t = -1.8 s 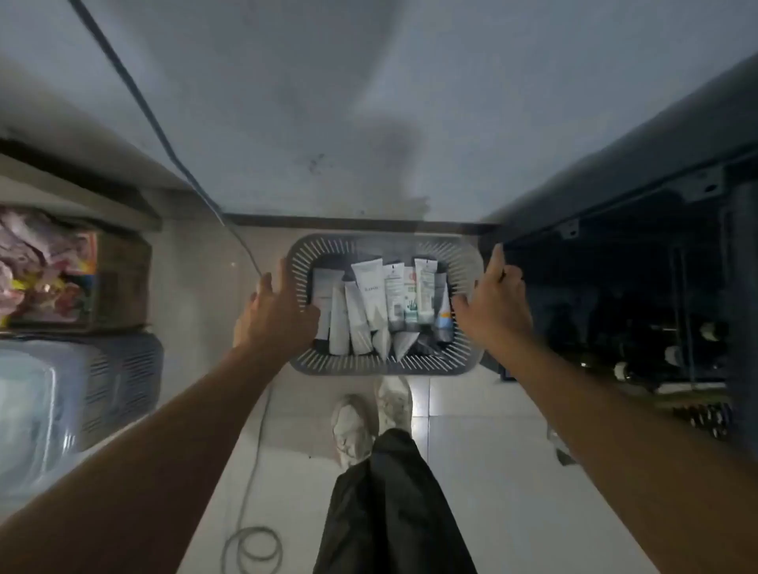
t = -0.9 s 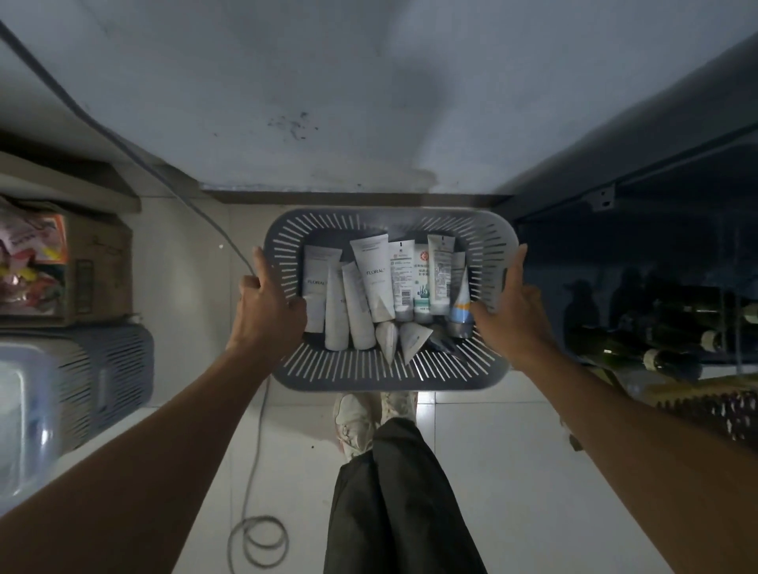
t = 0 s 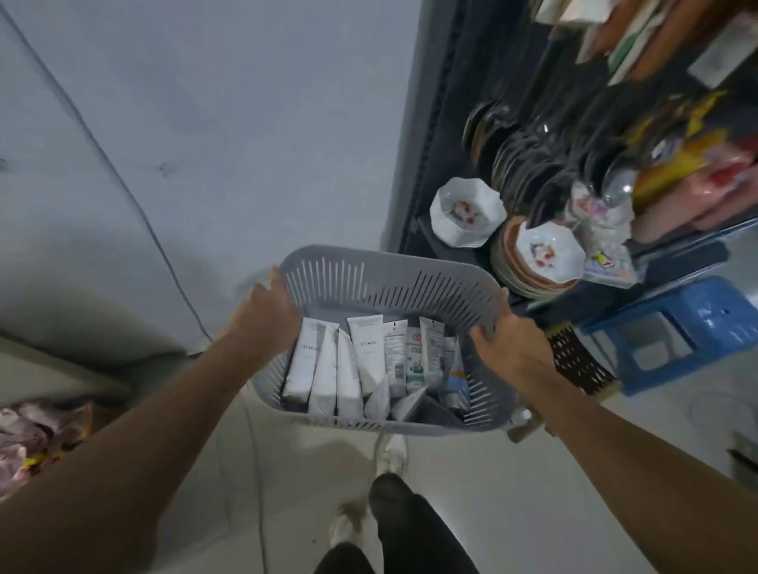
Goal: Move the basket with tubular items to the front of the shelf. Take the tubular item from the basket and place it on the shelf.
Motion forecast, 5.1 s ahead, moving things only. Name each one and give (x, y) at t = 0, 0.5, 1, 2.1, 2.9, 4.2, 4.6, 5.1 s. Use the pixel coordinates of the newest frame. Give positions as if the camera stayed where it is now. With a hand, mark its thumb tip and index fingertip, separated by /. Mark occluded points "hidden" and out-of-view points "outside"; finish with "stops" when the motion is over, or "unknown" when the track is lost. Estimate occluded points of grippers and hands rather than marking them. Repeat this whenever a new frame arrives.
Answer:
gray slotted plastic basket: (383, 346) (623, 448) outside outside outside outside stops
large white Floral tube: (324, 374) (324, 374) (324, 374) (324, 374) (324, 374) (756, 318) outside outside
large white Floral tube: (348, 378) (348, 378) (348, 378) (348, 378) (348, 378) (752, 308) outside outside
left hand: (295, 299)/(271, 265) (542, 351)/(521, 301) outside outside outside (729, 299)/(709, 296) (747, 294)/(738, 295) outside
right hand: (475, 321)/(510, 283) outside outside outside outside (745, 307)/(719, 295) outside/(753, 295) outside

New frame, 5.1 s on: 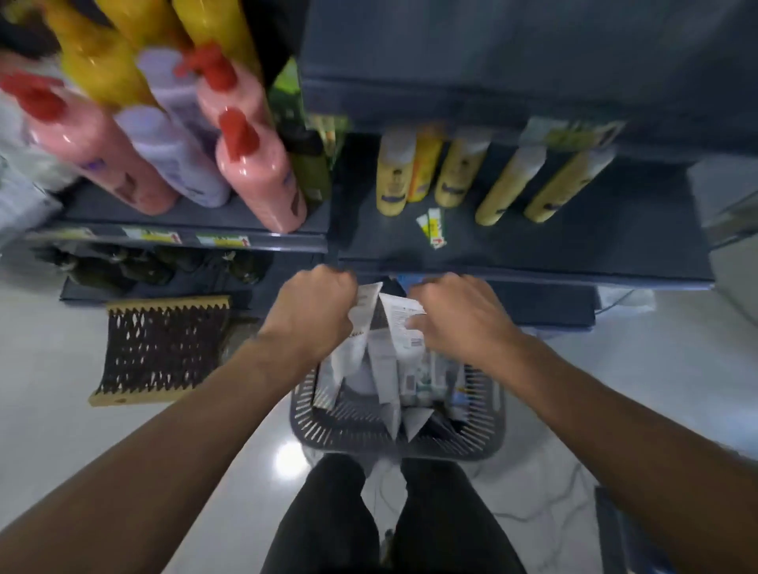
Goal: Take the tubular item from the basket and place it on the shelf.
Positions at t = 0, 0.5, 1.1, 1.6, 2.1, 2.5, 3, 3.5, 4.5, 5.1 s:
large white Floral tube: (355, 331) (426, 134) outside outside outside outside stops
large white Floral tube: (405, 329) (505, 177) outside outside outside outside stops
large white Floral tube: (327, 385) (327, 385) (327, 385) (327, 385) (327, 385) (327, 385) (327, 385) (345, 356) (340, 386) (352, 261)
large white Floral tube: (384, 367) (384, 367) (384, 367) (384, 367) (384, 367) (384, 367) (384, 367) (381, 366) (375, 362) (456, 226)
left hand: (333, 305)/(342, 287) (381, 77)/(391, 34) outside outside outside outside (325, 365)/(331, 349) (339, 366)/(340, 335) (331, 333)/(334, 328) (340, 196)/(351, 172)
right hand: (405, 319)/(416, 307) (583, 95)/(619, 71) outside outside outside outside (384, 357)/(379, 330) (384, 383)/(373, 331) (380, 354)/(377, 346) (468, 206)/(487, 183)

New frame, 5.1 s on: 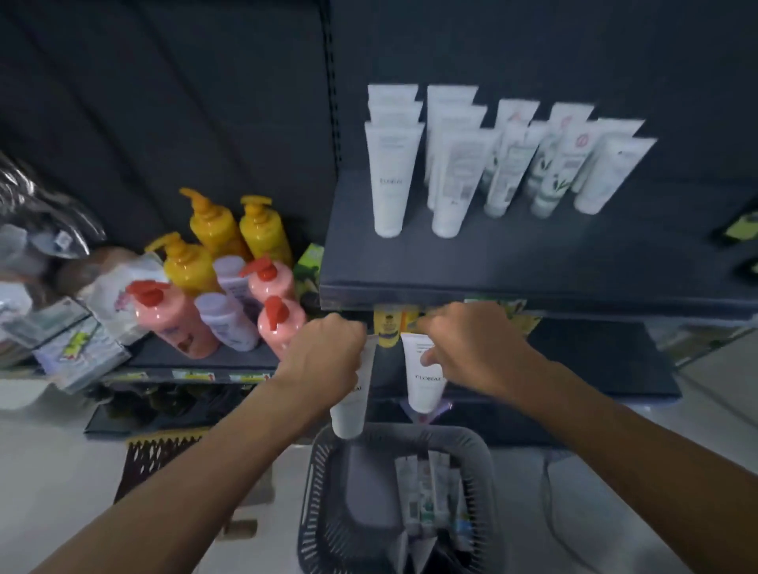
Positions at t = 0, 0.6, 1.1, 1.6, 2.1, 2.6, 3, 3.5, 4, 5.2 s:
large white Floral tube: (354, 391) (400, 214) (393, 225) (395, 218) (386, 211) stops
large white Floral tube: (424, 372) (467, 222) (459, 225) (461, 219) stops
slim white aloe tube: (409, 492) (409, 492) (409, 492) (409, 492) (409, 492) (409, 492) (408, 507) (396, 496) (392, 456) (572, 198)
slim white aloe tube: (439, 484) (439, 484) (439, 484) (439, 484) (439, 484) (438, 492) (437, 499) (429, 492) (424, 448) (630, 193)
left hand: (343, 359)/(350, 342) (382, 176)/(386, 160) (387, 192)/(395, 174) (402, 190)/(399, 138) (374, 393)/(370, 377) (391, 524)/(395, 500) (414, 500)/(409, 448) (393, 476)/(396, 457) (387, 435)/(394, 422) (565, 153)/(573, 145)
right hand: (426, 362)/(435, 348) (473, 186)/(476, 169) (465, 189)/(470, 177) (465, 186)/(472, 149) (427, 395)/(428, 372) (437, 497)/(425, 471) (441, 495)/(428, 453) (423, 480)/(424, 461) (431, 437)/(431, 423) (618, 177)/(624, 164)

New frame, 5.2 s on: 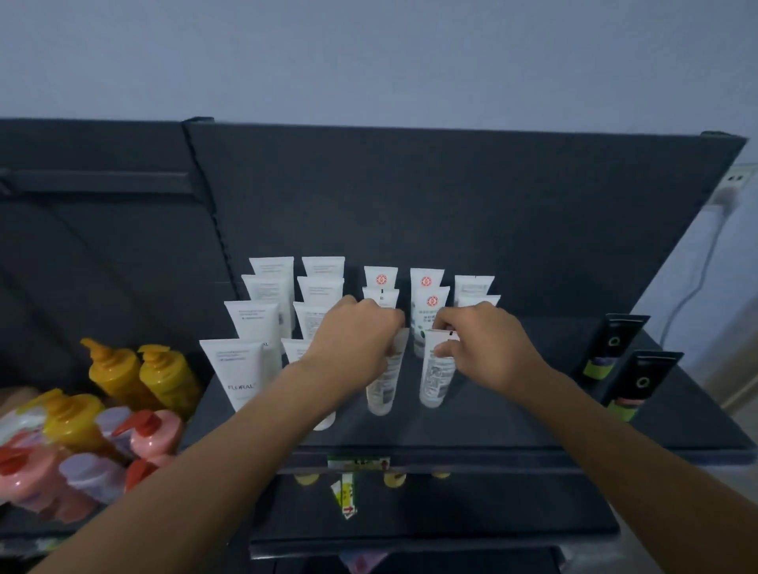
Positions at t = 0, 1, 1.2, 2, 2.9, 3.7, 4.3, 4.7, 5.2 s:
slim white aloe tube: (385, 374) (381, 350) (380, 351) hidden hidden (379, 343) stops
slim white aloe tube: (437, 368) (432, 343) (430, 346) hidden hidden (435, 331) stops
short white tube: outside outside outside outside outside (269, 569) (470, 423) (502, 397) (509, 395)
short white tube: outside outside outside outside outside outside (515, 395) (496, 343) (483, 333)
left hand: (378, 333)/(388, 324) (385, 315)/(387, 305) (388, 309)/(391, 286) outside outside (248, 543)/(270, 533) (464, 389)/(477, 381) (498, 365)/(511, 358) (504, 366)/(519, 359)
right hand: (438, 345)/(441, 335) (426, 320)/(429, 295) (426, 321)/(429, 297) outside outside outside/(356, 561) (521, 378)/(524, 360) (502, 335)/(499, 317) (489, 337)/(487, 318)

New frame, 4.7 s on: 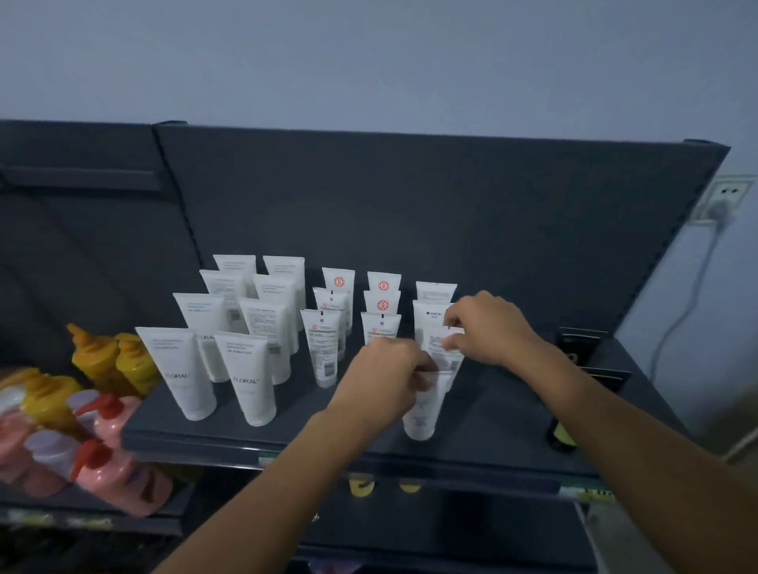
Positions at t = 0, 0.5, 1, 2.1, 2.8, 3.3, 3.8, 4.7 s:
short white tube: (425, 405) (443, 402) (439, 401) hidden hidden hidden (428, 410) (428, 410)
short white tube: (443, 352) (435, 341) (436, 347) hidden hidden hidden (473, 340) (473, 340)
slim white aloe tube: outside outside outside outside outside outside outside (301, 414)
slim white aloe tube: outside outside outside outside outside outside outside (361, 402)
left hand: (421, 371)/(438, 365) (436, 373)/(454, 368) (438, 381)/(434, 349) outside outside outside outside (291, 378)/(302, 370)
right hand: (441, 342)/(443, 323) (434, 344)/(436, 325) (436, 326)/(439, 312) outside outside outside outside (349, 379)/(351, 365)

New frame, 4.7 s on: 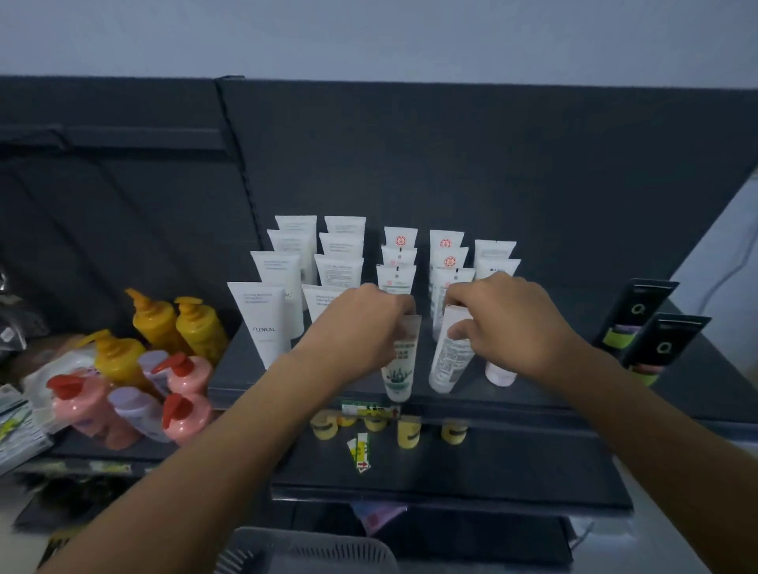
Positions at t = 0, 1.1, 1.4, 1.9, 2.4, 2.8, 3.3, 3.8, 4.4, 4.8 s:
slim white aloe tube: (400, 359) (396, 337) stops
slim white aloe tube: (451, 349) (447, 337) (454, 327) stops
Nivea tube with orange and blue band: outside outside outside outside outside outside (304, 573) (310, 490) (576, 415) (621, 357)
Nivea tube with orange and blue band: outside outside outside outside outside outside outside (395, 497) (598, 365) (583, 296)
left hand: (391, 325)/(401, 317) (406, 314)/(400, 290) (334, 421)/(328, 410) outside outside outside (303, 550)/(304, 542) (309, 462)/(310, 464) (562, 385)/(564, 380) (600, 331)/(611, 323)
right hand: (452, 324)/(454, 310) (435, 314)/(440, 292) (392, 394)/(394, 372) outside/(342, 569) outside outside outside (415, 490)/(411, 496) (610, 346)/(632, 346) (597, 288)/(622, 290)

